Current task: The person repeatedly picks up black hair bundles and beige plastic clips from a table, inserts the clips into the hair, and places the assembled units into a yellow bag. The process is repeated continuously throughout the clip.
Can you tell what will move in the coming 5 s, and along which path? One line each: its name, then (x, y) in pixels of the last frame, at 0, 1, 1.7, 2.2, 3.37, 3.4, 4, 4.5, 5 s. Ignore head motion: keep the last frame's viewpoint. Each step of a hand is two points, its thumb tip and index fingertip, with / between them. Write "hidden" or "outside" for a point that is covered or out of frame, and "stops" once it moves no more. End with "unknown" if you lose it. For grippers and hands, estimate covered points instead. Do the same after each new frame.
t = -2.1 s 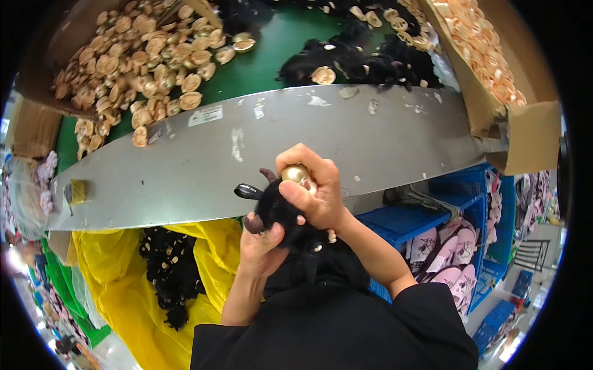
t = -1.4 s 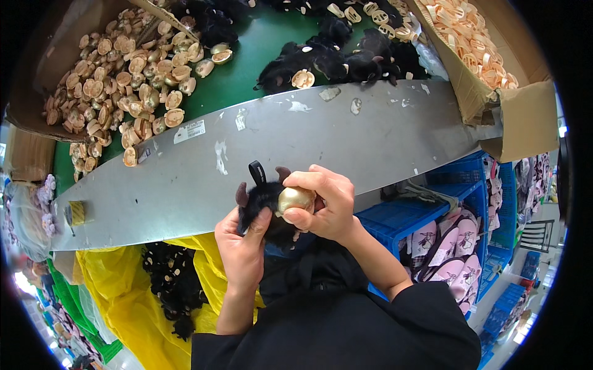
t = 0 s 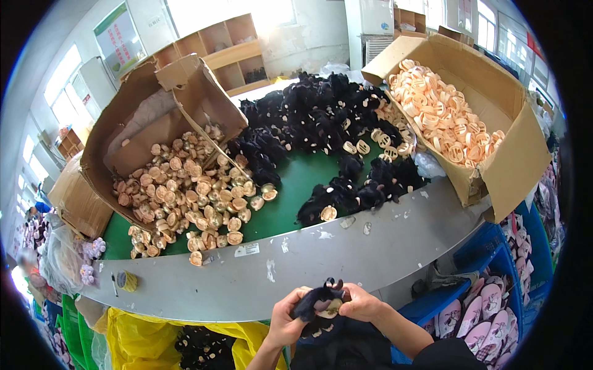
black horned plush toy: (317, 310) (316, 332) (320, 327) (313, 315) (310, 318) (311, 318) (312, 316) (312, 314) (314, 305)
left hand: (318, 307)/(318, 297) (316, 343)/(303, 328) (325, 331)/(310, 331) (317, 320)/(303, 321) (301, 311)/(293, 295) (302, 311)/(293, 294) (302, 303)/(300, 299) (310, 310)/(302, 294) (311, 309)/(301, 289)
right hand: (340, 311)/(318, 299) (322, 338)/(323, 333) (327, 329)/(332, 323) (314, 327)/(322, 311) (313, 328)/(314, 301) (313, 327)/(314, 300) (310, 327)/(313, 301) (312, 323)/(318, 299) (326, 305)/(326, 291)

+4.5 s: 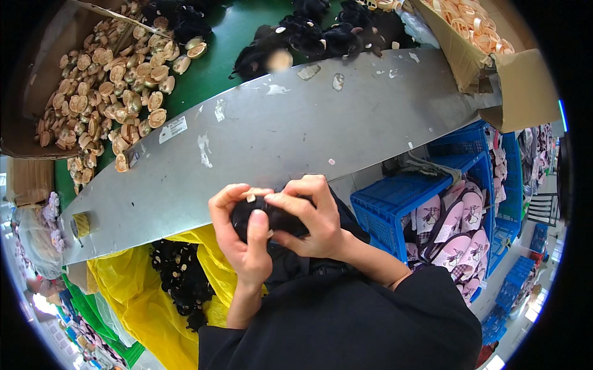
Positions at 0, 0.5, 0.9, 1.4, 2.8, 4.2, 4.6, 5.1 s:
black horned plush toy: (267, 218) (270, 202) (254, 192) (227, 184) (241, 215) (253, 222) (233, 213) (235, 195)
beige slotted plastic clip: outside outside outside outside (250, 201) (268, 219) (253, 220) (245, 208)
left hand: (263, 214)/(247, 187) (266, 207)/(247, 177) (248, 192)/(236, 190) (222, 194)/(210, 189) (264, 211)/(243, 199) (272, 212)/(247, 198) (246, 201)/(229, 190) (214, 204)/(218, 176)
right hand: (271, 228)/(273, 195) (287, 201)/(285, 178) (353, 7)/(356, 2) outside (229, 161)/(258, 171) (242, 182)/(264, 201) (244, 171)/(250, 196) (240, 217)/(271, 206)

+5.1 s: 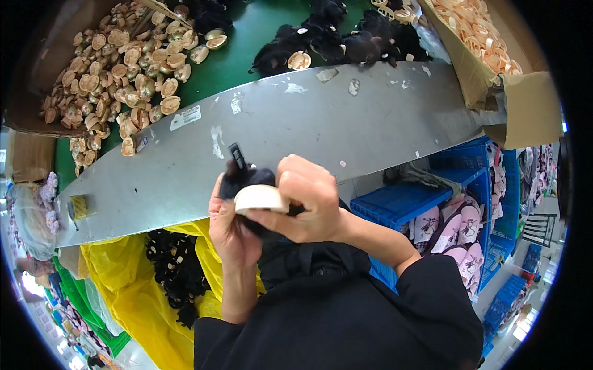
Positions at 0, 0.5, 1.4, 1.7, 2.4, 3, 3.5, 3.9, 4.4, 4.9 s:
black horned plush toy: (248, 188) (260, 179) (254, 180) (251, 176) (144, 283) hidden hidden hidden hidden hidden
beige slotted plastic clip: (260, 201) (276, 182) hidden hidden hidden hidden hidden hidden hidden hidden
black horned plush toy: (274, 56) (274, 56) (274, 56) (274, 56) (274, 56) (274, 56) (274, 56) (271, 48) (279, 135) (275, 205)
gold domed plastic shell: (128, 147) (128, 147) (128, 147) (128, 147) (128, 147) (128, 149) (322, 146) (374, 148) (326, 162) (323, 178)
left hand: (226, 195)/(232, 167) (264, 182)/(254, 188) (262, 178)/(259, 187) (267, 178)/(260, 185) (121, 312)/(126, 304) (139, 149)/(118, 144) (288, 135)/(265, 89) (255, 56)/(243, 52) (275, 118)/(273, 100) (287, 225)/(277, 189)
right hand: (253, 209)/(285, 201) (277, 170)/(287, 173) (259, 156)/(257, 153) (260, 140)/(260, 139) (342, 130)/(334, 134) (338, 132)/(332, 134) (334, 132)/(316, 120) (373, 138)/(364, 133) (296, 165)/(304, 134) (300, 173)/(293, 178)

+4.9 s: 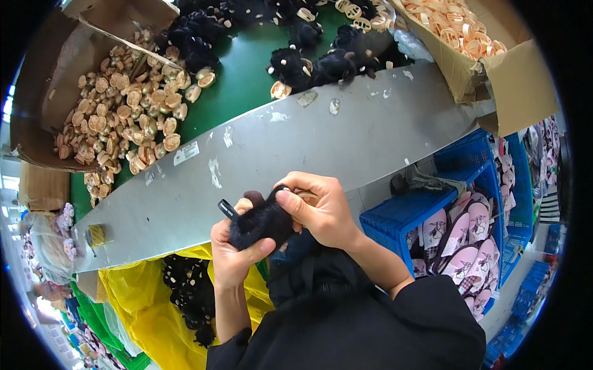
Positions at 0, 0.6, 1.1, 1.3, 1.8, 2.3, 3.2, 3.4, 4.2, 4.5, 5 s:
black horned plush toy: (262, 224) (263, 221) (267, 221) (270, 231) (272, 238) (259, 224) (257, 207) (266, 222) (288, 232) (281, 221) (275, 212)
gold domed plastic shell: (302, 197) (310, 205) (316, 204) (317, 206) (305, 210) (306, 213) (276, 209) (296, 213) (303, 198) (300, 192) (301, 203)
left hand: (273, 241)/(264, 210) (223, 216)/(248, 198) (248, 221)/(254, 196) (255, 241)/(259, 206) (278, 253)/(270, 215) (247, 219)/(254, 209) (257, 220)/(264, 207) (259, 224)/(267, 209) (278, 252)/(287, 213) (292, 237)/(286, 209) (265, 215)/(272, 202)
right hand: (280, 194)/(277, 199) (288, 192)/(295, 206) (290, 196)/(296, 208) (289, 200)/(293, 207) (285, 206)/(289, 200) (291, 218)/(287, 199) (264, 230)/(267, 192) (277, 231)/(284, 200) (285, 215)/(288, 193) (294, 198)/(290, 189) (296, 206)/(293, 189)

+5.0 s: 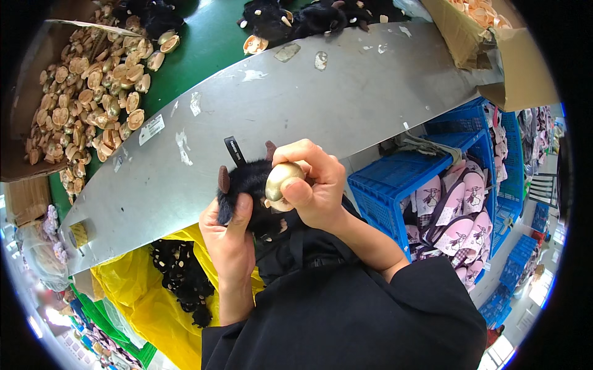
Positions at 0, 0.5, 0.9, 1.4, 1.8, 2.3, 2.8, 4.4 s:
black horned plush toy: (253, 196) (262, 194) (246, 180) (253, 204) (281, 205) (276, 219) (287, 229) (267, 178)
gold domed plastic shell: (285, 185) (291, 178) (271, 173) (274, 187) (289, 208) hidden hidden hidden
left hand: (241, 200)/(249, 181) (265, 194)/(257, 188) (261, 182)/(246, 177) (254, 198)/(249, 178) (269, 209)/(266, 186) (267, 232)/(262, 214) (263, 228)/(261, 208) (241, 215)/(215, 195)
right hand: (279, 190)/(274, 165) (259, 187)/(278, 156) (263, 172)/(258, 141) (290, 194)/(254, 182) (273, 238)/(282, 199) (280, 247)/(269, 215) (286, 226)/(314, 220) (264, 169)/(270, 131)

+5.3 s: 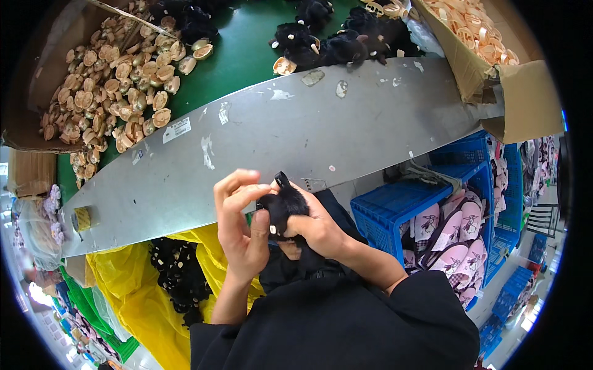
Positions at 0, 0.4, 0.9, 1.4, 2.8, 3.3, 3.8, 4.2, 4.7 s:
black horned plush toy: (283, 213) (287, 226) (266, 218) (212, 193) (233, 232) (237, 238) (235, 202) (247, 190) (262, 193)
beige slotted plastic clip: outside outside outside outside (242, 218) (252, 253) (251, 211) (263, 198) hidden
left hand: (266, 207)/(264, 194) (271, 240)/(271, 183) (258, 217)/(253, 201) (201, 201)/(178, 190) (270, 218)/(241, 203) (264, 223)/(229, 215) (232, 202)/(225, 197) (249, 203)/(239, 204) (268, 203)/(260, 206)
right hand: (282, 225)/(267, 198) (293, 215)/(281, 240) (292, 215)/(268, 195) (331, 97)/(325, 94) (258, 234)/(223, 194) (227, 220)/(250, 222) (240, 213)/(264, 195) (247, 197)/(281, 196) (276, 175)/(268, 172)

